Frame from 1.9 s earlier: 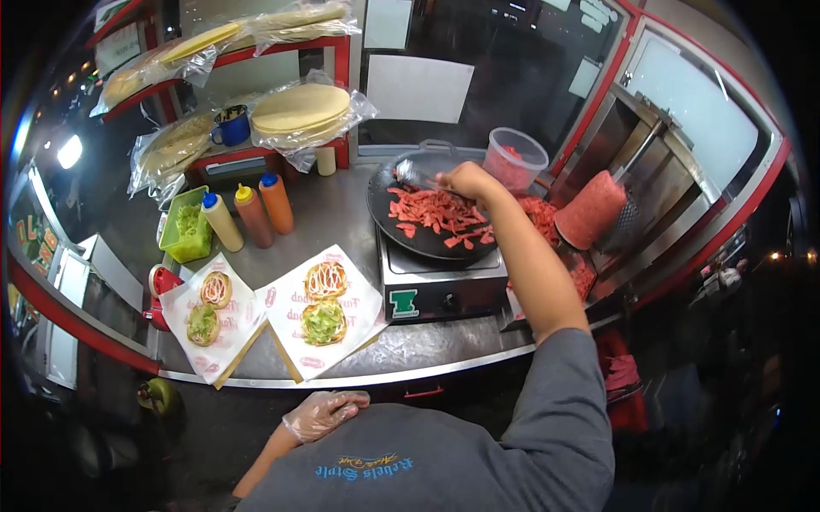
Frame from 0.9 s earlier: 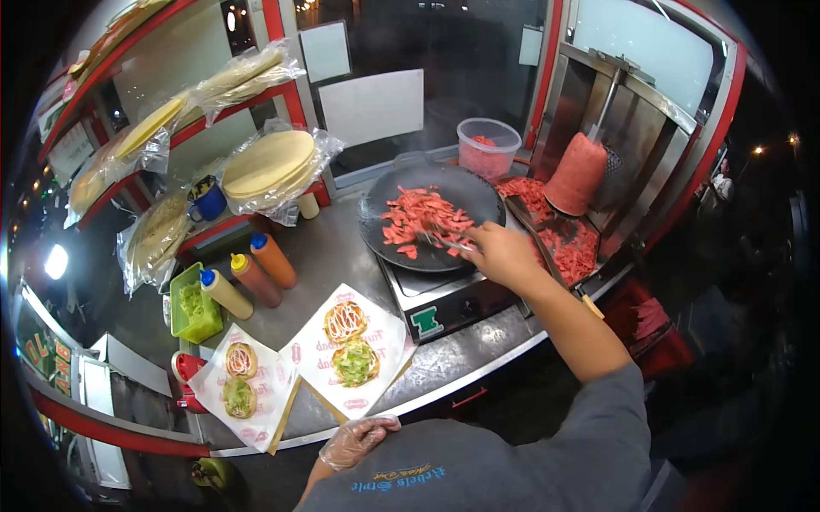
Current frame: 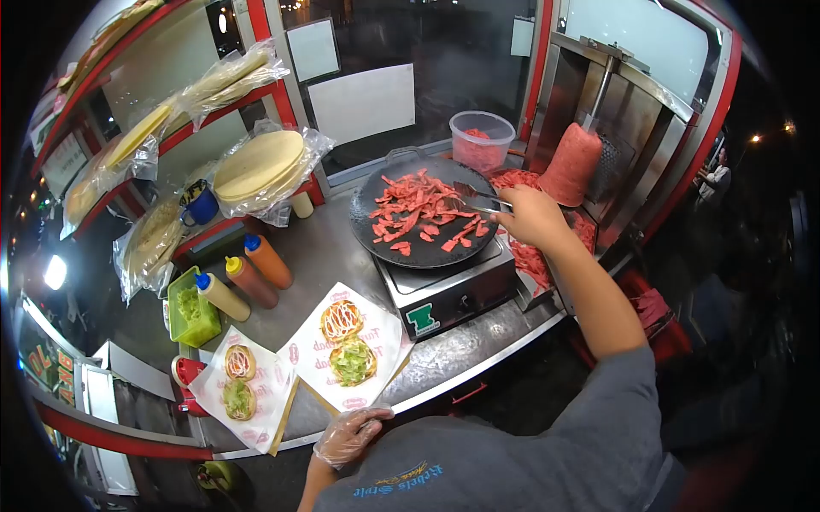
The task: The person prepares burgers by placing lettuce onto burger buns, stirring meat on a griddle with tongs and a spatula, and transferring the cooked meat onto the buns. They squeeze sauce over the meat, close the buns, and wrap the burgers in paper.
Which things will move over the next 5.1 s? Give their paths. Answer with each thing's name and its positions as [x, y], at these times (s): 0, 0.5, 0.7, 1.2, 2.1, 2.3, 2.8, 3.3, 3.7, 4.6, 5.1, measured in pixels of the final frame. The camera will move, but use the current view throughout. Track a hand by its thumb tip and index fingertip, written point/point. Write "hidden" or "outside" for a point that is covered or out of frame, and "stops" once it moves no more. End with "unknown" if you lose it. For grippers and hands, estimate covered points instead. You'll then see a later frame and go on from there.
metal tongs: [480, 200] [546, 223] [557, 261] [598, 279] [463, 174] [476, 200] [509, 196] [497, 197] [490, 188] [482, 212] [516, 233]
long wooden spatula: [546, 245] [546, 245] [546, 245] [555, 258] [405, 286] [376, 314] [383, 292] [402, 302] [422, 289] [400, 307] [399, 304]
batch of sliced red meat: [423, 209] [423, 210] [423, 210] [423, 210] [434, 203] [432, 206] [436, 203] [444, 200] [447, 199] [424, 202] [440, 202]
left hand: [380, 425]/[386, 414] [396, 384]/[395, 376] [432, 388]/[438, 384] [563, 282]/[555, 275] [414, 333]/[393, 305] [392, 378]/[366, 349] [390, 349]/[374, 314] [406, 357]/[390, 329] [432, 338]/[415, 311] [403, 360]/[395, 327] [406, 359]/[389, 329]
right hand: [489, 220]/[498, 205] [548, 253]/[562, 243] [563, 293]/[577, 282] [572, 307]/[577, 307] [479, 184]/[480, 172] [500, 215]/[496, 190] [525, 212]/[522, 193] [515, 205]/[514, 204] [495, 203]/[499, 195] [499, 224]/[501, 210] [522, 247]/[526, 236]

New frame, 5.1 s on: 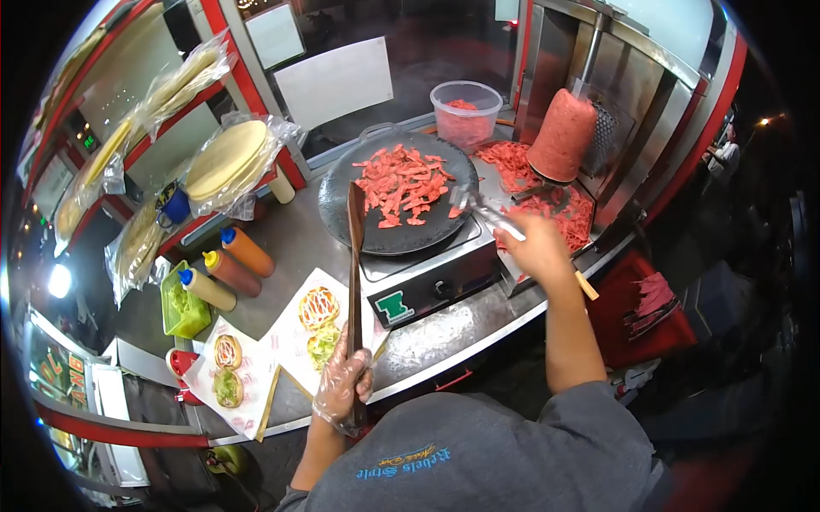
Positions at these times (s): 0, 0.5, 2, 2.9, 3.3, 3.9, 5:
metal tongs: [489, 215] [560, 206] [550, 250] [518, 215] [542, 224] [530, 246] [469, 268]
long wooden spatula: [355, 297] [380, 246] [357, 252] [335, 286] [340, 261] [379, 261] [347, 238]
batch of sliced red meat: [402, 183] [427, 181] [431, 180] [409, 185] [414, 187] [411, 185] [403, 191]
left hand: [363, 355]/[351, 321] [381, 324]/[364, 286] [349, 312]/[338, 272] [324, 351]/[317, 317] [331, 323]/[324, 282] [363, 314]/[359, 277] [344, 269]/[341, 235]
right hand: [496, 230]/[502, 218] [567, 223]/[571, 214] [565, 272]/[564, 253] [535, 245]/[533, 228] [555, 256]/[554, 238] [521, 291]/[530, 278] [480, 303]/[480, 285]

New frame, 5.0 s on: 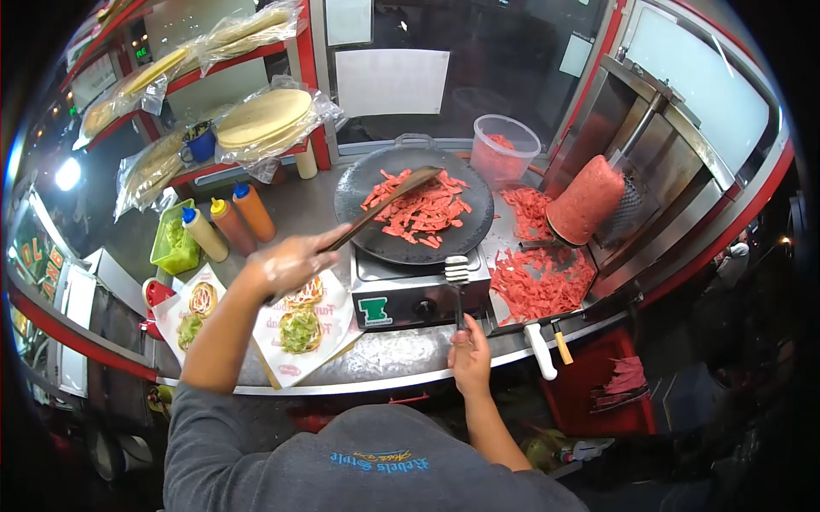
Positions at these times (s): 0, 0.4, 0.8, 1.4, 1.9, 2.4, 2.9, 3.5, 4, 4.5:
metal tongs: [459, 297] [504, 205] [447, 169] [466, 159] [463, 201] [491, 177] [447, 155] [444, 188] [440, 243] [449, 205]
long wooden spatula: [352, 232] [314, 245] [317, 254] [338, 242] [361, 261] [337, 289] [334, 267] [357, 266] [355, 295] [394, 287]
left hand: [341, 260]/[348, 227] [288, 285]/[291, 259] [300, 290]/[308, 262] [331, 266]/[332, 240] [354, 285]/[358, 259] [320, 326]/[330, 302] [314, 314]/[323, 287] [343, 295]/[353, 270] [337, 335]/[344, 308] [385, 322]/[381, 295]
right hand: [458, 333]/[464, 316] [520, 224]/[525, 244] [460, 183]/[479, 178] [481, 174]/[490, 183] [479, 198]/[486, 211] [494, 190]/[506, 180] [469, 164]/[466, 159] [460, 201]/[469, 203] [460, 260]/[464, 236] [470, 212]/[481, 222]

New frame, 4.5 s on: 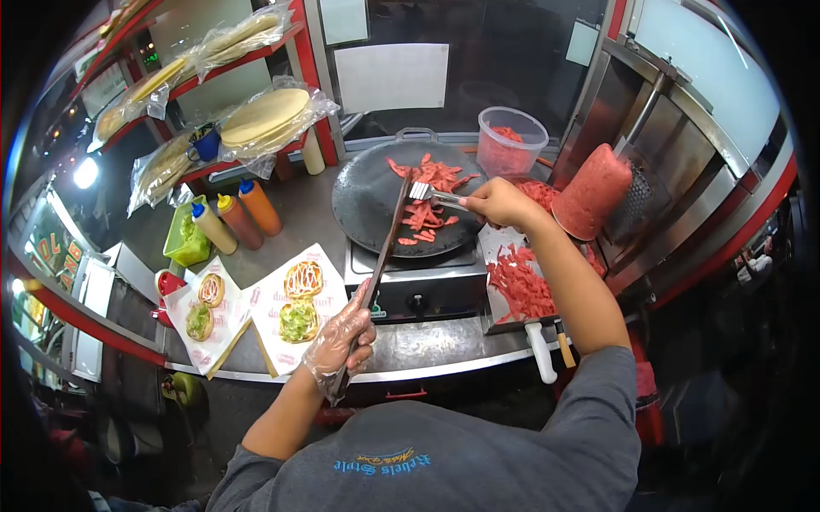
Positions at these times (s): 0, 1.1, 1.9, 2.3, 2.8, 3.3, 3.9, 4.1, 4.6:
metal tongs: [442, 197] [383, 350] [315, 323] [235, 302] [160, 366] [405, 298] [435, 248] [459, 221] [517, 206]
long wooden spatula: [377, 279] [252, 305] [204, 305] [215, 300] [283, 271] [373, 244] [349, 232] [400, 237] [433, 223]
batch of sliced red meat: [429, 195] [427, 193] [427, 193] [427, 193] [427, 193] [427, 193] [427, 193] [441, 191] [484, 179]
left hand: [364, 313]/[366, 286] [236, 344]/[249, 321] [197, 347]/[214, 325] [207, 345]/[222, 323] [265, 338]/[274, 315] [361, 285]/[352, 257] [333, 268]/[326, 242] [381, 280]/[381, 247] [425, 251]/[416, 223]
right hand: [463, 204]/[477, 215] [395, 376]/[406, 353] [320, 346]/[333, 330] [229, 362]/[244, 334] [283, 505]/[209, 386] [551, 415]/[420, 323] [450, 270]/[460, 257] [470, 239]/[477, 235] [524, 226]/[528, 219]

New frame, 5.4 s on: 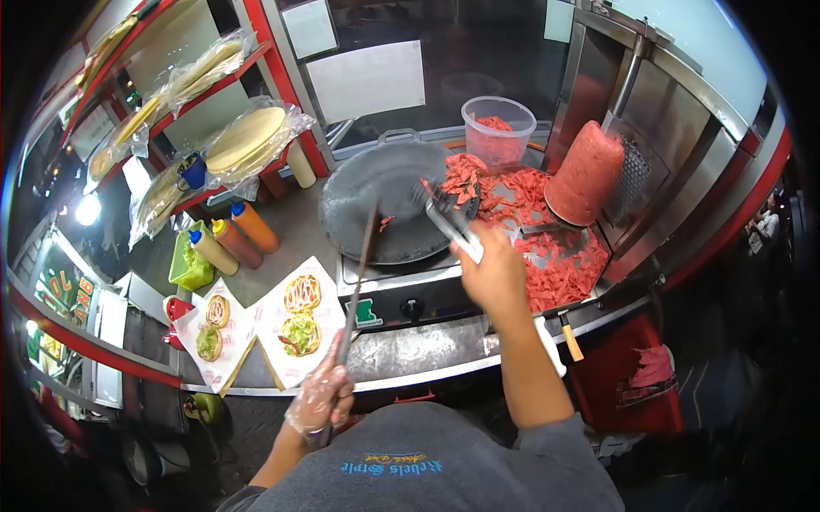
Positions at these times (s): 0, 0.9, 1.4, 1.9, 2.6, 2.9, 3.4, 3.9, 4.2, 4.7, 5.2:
metal tongs: [448, 220] [485, 187] [460, 213] [498, 213] [565, 234] [505, 195] [510, 183] [488, 173] [334, 289] [301, 332] [297, 342]
long wooden spatula: [352, 314] [421, 257] [409, 292] [408, 274] [522, 262] [534, 268] stops
batch of sliced red meat: [464, 178] [497, 185] [495, 199] stops
portion of red meat slices: hidden hidden hidden hidden hidden hidden hidden [463, 162] [321, 278] [293, 332] [289, 332]
left hand: [343, 366]/[339, 335] [418, 289]/[413, 259] [412, 344]/[399, 312] [420, 315]/[403, 280] [540, 291]/[521, 258] [547, 332]/[544, 296] [412, 393]/[414, 376] [251, 336]/[258, 323] [300, 346]/[267, 306] [303, 353]/[281, 308] [291, 353]/[259, 301]
right hand: [457, 246]/[473, 228] [494, 213]/[507, 198] [474, 239]/[487, 230] [504, 230]/[513, 225] [575, 273]/[577, 251] [509, 212]/[511, 210] [520, 205]/[517, 190] [502, 200]/[499, 180] [352, 315]/[348, 295] [311, 352]/[310, 337] [311, 363]/[313, 340]

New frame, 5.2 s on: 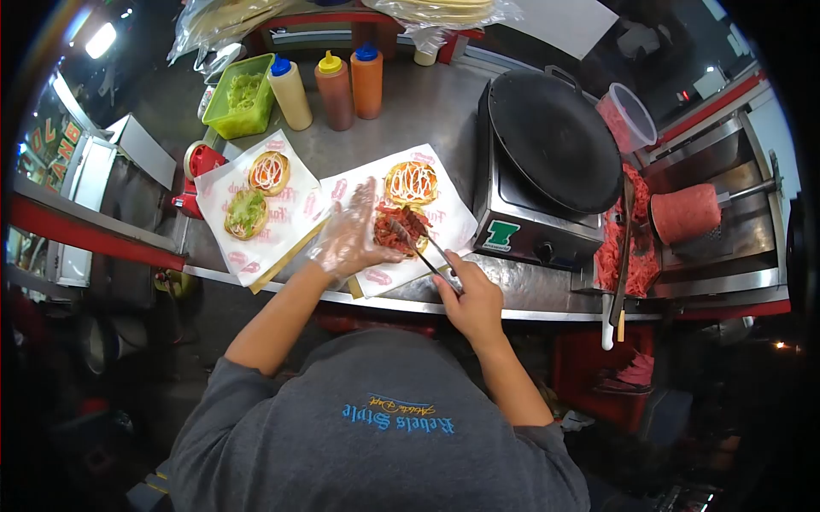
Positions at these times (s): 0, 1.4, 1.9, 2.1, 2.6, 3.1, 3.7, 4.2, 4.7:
metal tongs: [425, 250] [625, 204] [606, 173] [625, 175] [647, 151] [261, 201] [252, 204] [290, 217] [256, 208]
portion of red meat slices: hidden hidden hidden [622, 165] [629, 127] [232, 205] [233, 219] [245, 217] [231, 218]
left hand: [403, 259]/[370, 179] [381, 297]/[378, 272] [468, 319]/[455, 295] [446, 316]/[440, 291] [206, 235]/[203, 222] [265, 231]/[228, 188] [247, 221]/[223, 193] [230, 213]/[222, 196] [236, 215]/[222, 194]
right hand: [441, 280]/[451, 253] [622, 223]/[623, 212] [607, 189]/[607, 173] [625, 195]/[622, 185] [652, 177]/[647, 161] [276, 215]/[269, 198] [263, 223]/[269, 198] [311, 240]/[314, 216] [273, 232]/[278, 204]

